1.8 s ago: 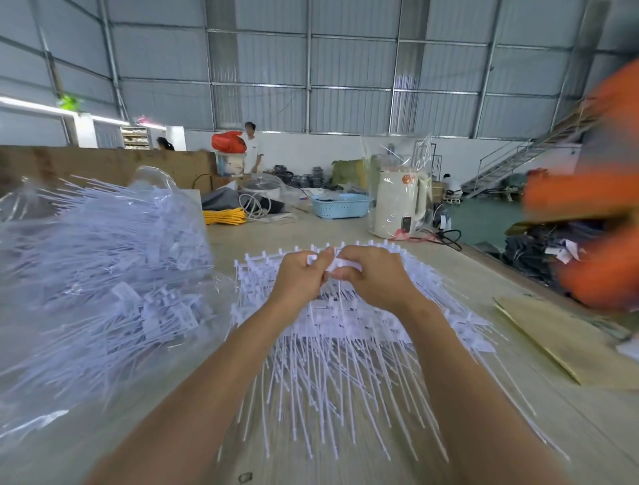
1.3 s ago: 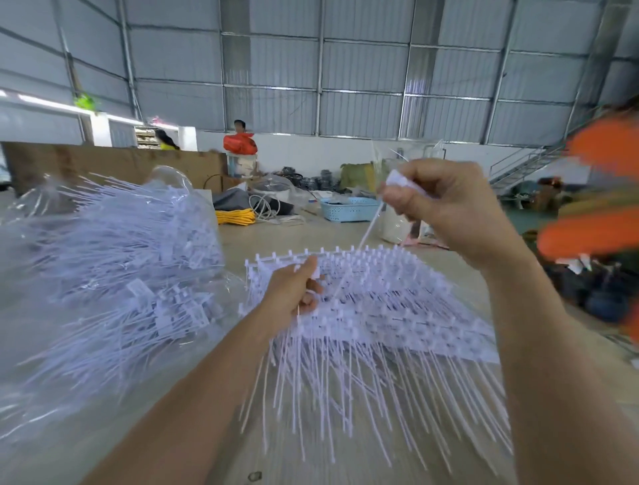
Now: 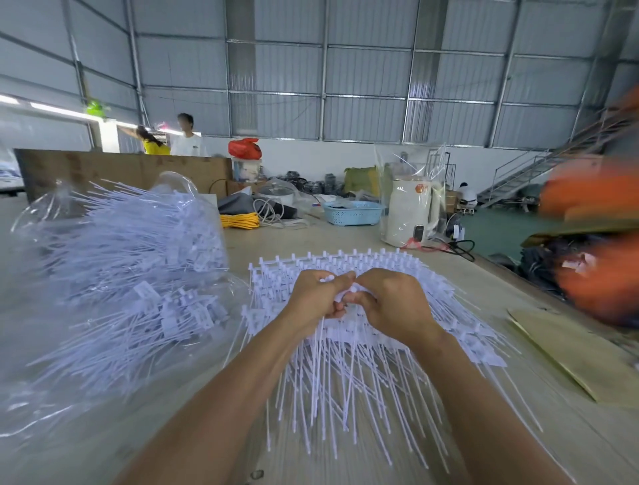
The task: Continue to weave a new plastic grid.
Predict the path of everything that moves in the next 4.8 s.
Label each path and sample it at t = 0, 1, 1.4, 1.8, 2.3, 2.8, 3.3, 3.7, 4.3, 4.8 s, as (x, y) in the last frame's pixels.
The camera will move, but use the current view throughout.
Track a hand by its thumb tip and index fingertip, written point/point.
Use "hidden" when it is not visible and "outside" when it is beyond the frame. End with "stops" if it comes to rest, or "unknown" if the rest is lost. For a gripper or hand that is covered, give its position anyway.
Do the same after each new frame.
short strip of white plastic tag ties: (345, 294) (343, 305) (357, 296) (202, 242) hidden hidden hidden hidden hidden hidden
long strip of white plastic tag ties: (378, 326) (378, 326) (378, 326) (378, 326) (378, 326) (350, 310) (359, 303) (361, 279) (370, 293) (392, 232)
left hand: (354, 274)/(345, 289) (346, 252)/(368, 299) (368, 287)/(370, 297) (185, 249)/(183, 265) (140, 311)/(137, 298) (287, 305)/(279, 302) (280, 288)/(277, 278) (292, 256)/(291, 261) (305, 252)/(293, 276) (259, 244)/(258, 256)
right hand: (350, 295)/(357, 293) (335, 304)/(328, 292) (379, 267)/(379, 259) (345, 295)/(345, 284) (341, 309)/(340, 298) (357, 310)/(352, 295) (364, 304)/(358, 287) (374, 284)/(362, 275) (300, 274)/(301, 270) (288, 239)/(294, 240)

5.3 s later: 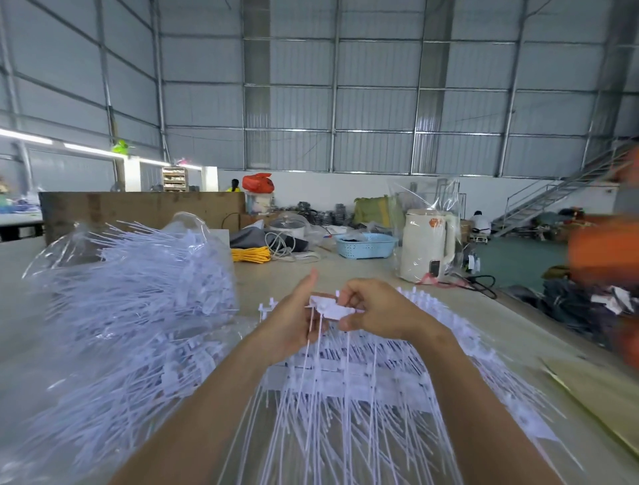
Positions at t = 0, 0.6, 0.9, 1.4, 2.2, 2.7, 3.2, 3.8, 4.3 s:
long strip of white plastic tag ties: (384, 320) (400, 327) (407, 320) (442, 315) (408, 324) (420, 330) (399, 309) (465, 288) (381, 345)
left hand: (323, 274)/(341, 304) (338, 300)/(338, 320) (331, 309)/(326, 324) (219, 297)/(192, 309) (349, 308)/(340, 328) (337, 306)/(331, 325) (337, 313)/(325, 321) (338, 317)/(342, 330) (334, 304)/(338, 320)
right hand: (337, 327)/(336, 308) (337, 326)/(345, 324) (330, 329)/(340, 326) (343, 290)/(348, 290) (342, 334)/(341, 314) (339, 327)/(347, 326) (341, 320)/(342, 321) (350, 234)/(354, 242) (320, 346)/(336, 320)

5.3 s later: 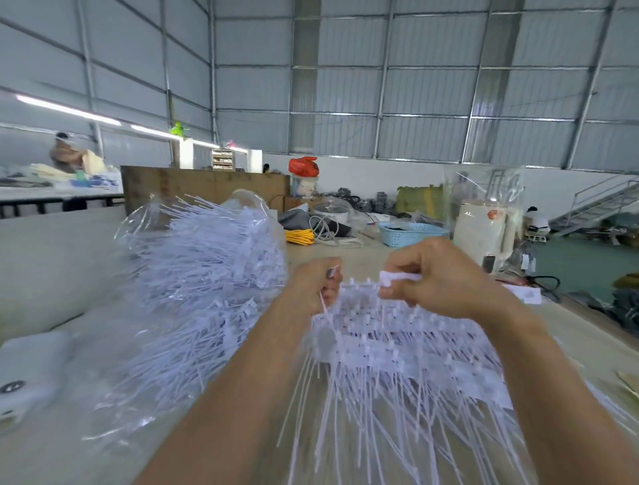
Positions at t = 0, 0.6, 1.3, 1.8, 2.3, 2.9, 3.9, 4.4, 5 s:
long strip of white plastic tag ties: (454, 286) (481, 302) (465, 311) (461, 299) (548, 246) (416, 317) (482, 294) (469, 311) (471, 323)
left hand: (344, 265)/(336, 272) (262, 321)/(253, 309) (414, 280)/(401, 295) (389, 289)/(387, 298) (323, 265)/(322, 276) (391, 284)/(392, 305) (311, 212)/(306, 231) (253, 351)/(238, 288) (192, 298)/(183, 283)
right hand: (376, 288)/(398, 286) (396, 279)/(416, 290) (393, 307)/(401, 288) (388, 308)/(395, 304) (453, 229)/(463, 236) (379, 322)/(382, 290) (431, 288)/(436, 289) (435, 308)/(451, 325) (434, 320)/(447, 336)

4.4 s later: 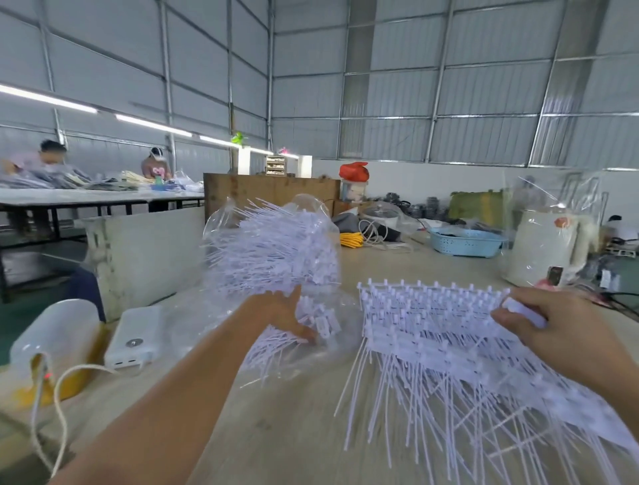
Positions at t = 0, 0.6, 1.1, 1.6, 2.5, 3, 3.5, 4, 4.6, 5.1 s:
long strip of white plastic tag ties: (529, 315) (530, 326) (527, 330) (488, 304) (472, 323) (514, 322) outside (481, 336) (470, 338) (517, 332)
clear plastic bag with loose white ties: (275, 330) (275, 328) (273, 326) (309, 323) stops
left hand: (312, 338)/(299, 282) (259, 288)/(252, 275) (234, 256)/(239, 242) (494, 283)/(474, 298) (455, 301)/(445, 327) (526, 227)/(503, 258) (453, 331)/(451, 338) (481, 320)/(452, 328) (479, 316)/(460, 340) (441, 163)/(415, 203)
right hand: (492, 310)/(509, 327) (491, 322)/(504, 337) (493, 324)/(505, 340) (460, 318)/(469, 276) (449, 321)/(471, 335) (492, 325)/(523, 338) outside (454, 343)/(473, 334) (460, 338)/(460, 340) (492, 325)/(528, 349)

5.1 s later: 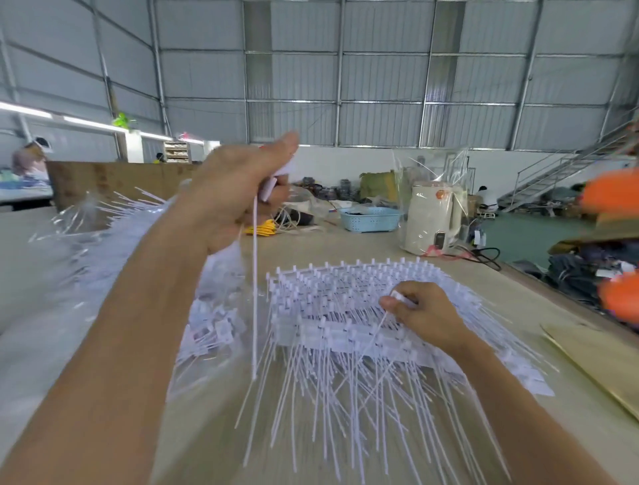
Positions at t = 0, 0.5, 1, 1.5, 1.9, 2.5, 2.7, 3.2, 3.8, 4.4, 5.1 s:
long strip of white plastic tag ties: (401, 299) (394, 300) (385, 294) (377, 304) (379, 312) (420, 295) (431, 273) (380, 289) (362, 272) hidden hidden
left hand: (304, 138)/(280, 183) (214, 319)/(202, 300) (391, 287)/(364, 308) (380, 284)/(363, 314) (367, 302)/(360, 309) (369, 269)/(352, 279) (363, 289)/(356, 309) (362, 259)/(387, 304) (354, 294)/(367, 286) (191, 296)/(178, 286) (276, 294)/(278, 286)
right hand: (382, 296)/(411, 313) (375, 296)/(398, 315) (362, 304)/(376, 286) (375, 310)/(373, 317) (383, 315)/(373, 315) (411, 296)/(413, 303) (423, 267)/(426, 269) (369, 289)/(364, 275) (375, 275)/(362, 271) (371, 316)/(365, 308) (375, 315)/(377, 334)

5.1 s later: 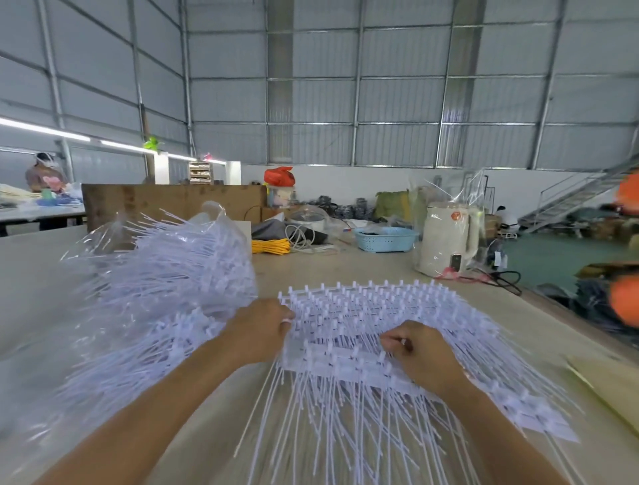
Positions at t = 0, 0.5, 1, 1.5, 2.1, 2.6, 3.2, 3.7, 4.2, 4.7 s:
long strip of white plastic tag ties: (394, 370) (391, 358) (406, 325) (411, 299) (441, 363) (439, 368) (442, 360) (455, 367) (460, 358) (460, 374)
left hand: (288, 316)/(290, 308) (304, 359)/(301, 338) (291, 308)/(296, 299) (307, 278)/(310, 282) (368, 319)/(359, 320) (360, 310)/(343, 333) (344, 340)/(339, 347) (352, 335)/(336, 336) (347, 320)/(356, 333) (366, 321)/(360, 339)
right hand: (388, 341)/(390, 361) (373, 369)/(384, 362) (404, 333)/(410, 317) (449, 298)/(458, 324) (366, 338)/(368, 344) (356, 330)/(360, 337) (350, 340)/(347, 335) (355, 341)/(351, 343) (354, 315)/(356, 319) (361, 338)/(362, 336)

